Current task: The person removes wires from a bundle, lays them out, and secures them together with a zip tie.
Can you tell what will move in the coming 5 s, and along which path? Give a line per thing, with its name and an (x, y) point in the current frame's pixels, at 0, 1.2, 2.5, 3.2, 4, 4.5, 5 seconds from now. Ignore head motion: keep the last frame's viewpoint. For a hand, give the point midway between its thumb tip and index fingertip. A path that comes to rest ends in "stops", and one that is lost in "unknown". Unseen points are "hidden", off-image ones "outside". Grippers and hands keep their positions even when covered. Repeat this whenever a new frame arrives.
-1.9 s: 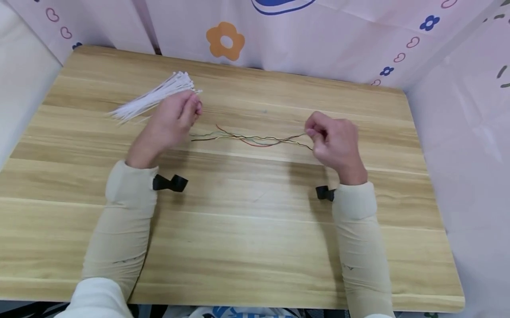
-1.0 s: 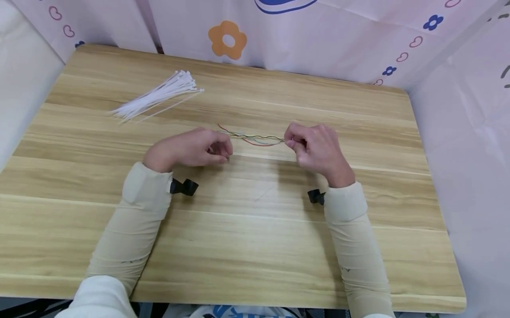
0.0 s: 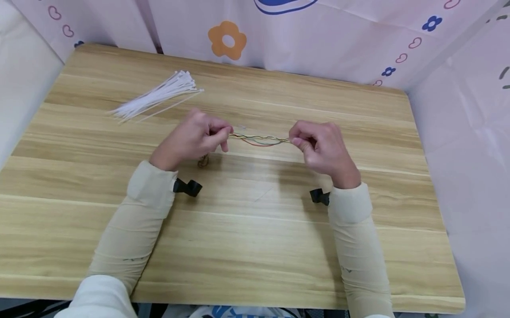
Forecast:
thin brown wire: (203, 161) (203, 161) (203, 161) (203, 161) (203, 161) (211, 160) (240, 155)
left hand: (221, 133) (196, 130) (204, 137) (201, 140) (199, 149) (211, 151) (236, 148)
right hand: (291, 139) (305, 139) (296, 142) (299, 144) (301, 139) (274, 147) (238, 153)

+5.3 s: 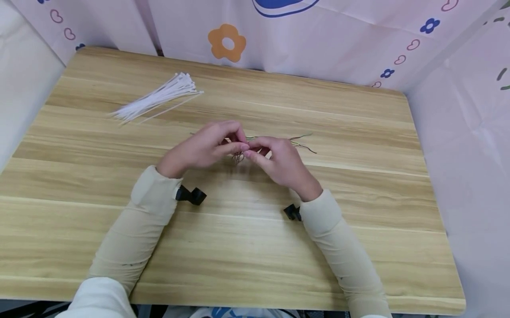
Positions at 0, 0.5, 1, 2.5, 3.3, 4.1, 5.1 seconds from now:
thin brown wire: (238, 156) (242, 154) (247, 157) (252, 150) (253, 134) (258, 129) (258, 130)
left hand: (240, 147) (238, 153) (239, 156) (233, 155) (195, 135) (182, 127) (179, 127)
right hand: (238, 152) (242, 154) (248, 157) (255, 157) (297, 143) (323, 139) (322, 141)

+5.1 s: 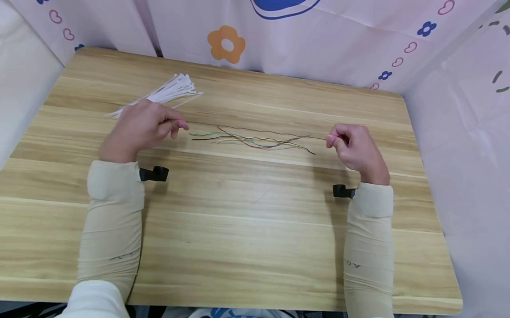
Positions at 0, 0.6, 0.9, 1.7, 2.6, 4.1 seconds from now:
left hand: (179, 127) (188, 132) (189, 131) (189, 138) (210, 134) (236, 146)
right hand: (321, 142) (323, 145) (320, 145) (311, 150) (304, 141) (278, 150)

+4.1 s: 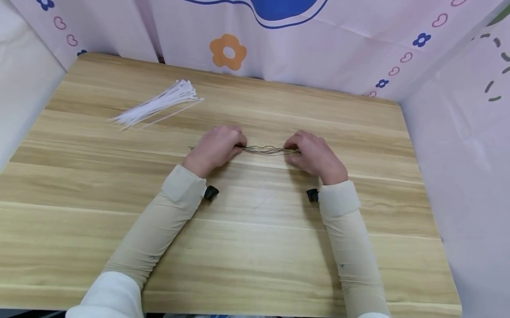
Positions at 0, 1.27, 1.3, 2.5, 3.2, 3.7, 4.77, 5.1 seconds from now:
left hand: (237, 150) (234, 143) (234, 142) (248, 151) (252, 155) (257, 151) (226, 149) (244, 147)
right hand: (279, 155) (279, 151) (279, 151) (282, 151) (265, 150) (260, 154) (280, 155) (274, 157)

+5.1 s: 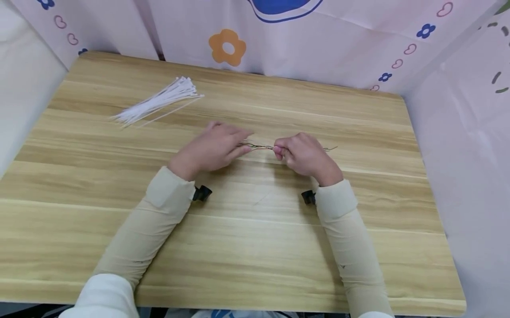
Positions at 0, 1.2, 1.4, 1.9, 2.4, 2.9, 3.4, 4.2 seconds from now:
left hand: (244, 143) (233, 151) (239, 148) (239, 147) (235, 148) (235, 149) (233, 143) (233, 147)
right hand: (274, 153) (274, 153) (275, 153) (270, 147) (277, 153) (277, 152) (275, 146) (246, 115)

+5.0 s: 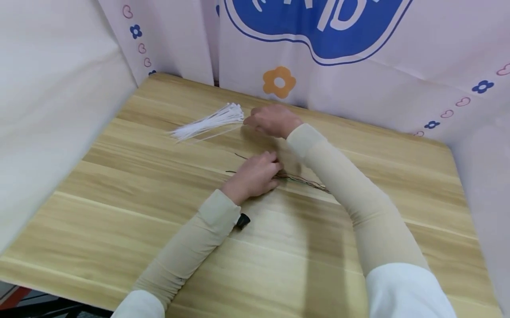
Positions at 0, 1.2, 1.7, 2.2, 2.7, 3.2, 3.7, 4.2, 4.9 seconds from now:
white zip tie: (221, 133) (223, 132) (225, 134) (245, 127) (273, 117) (297, 126) (318, 145) (329, 177) (322, 211)

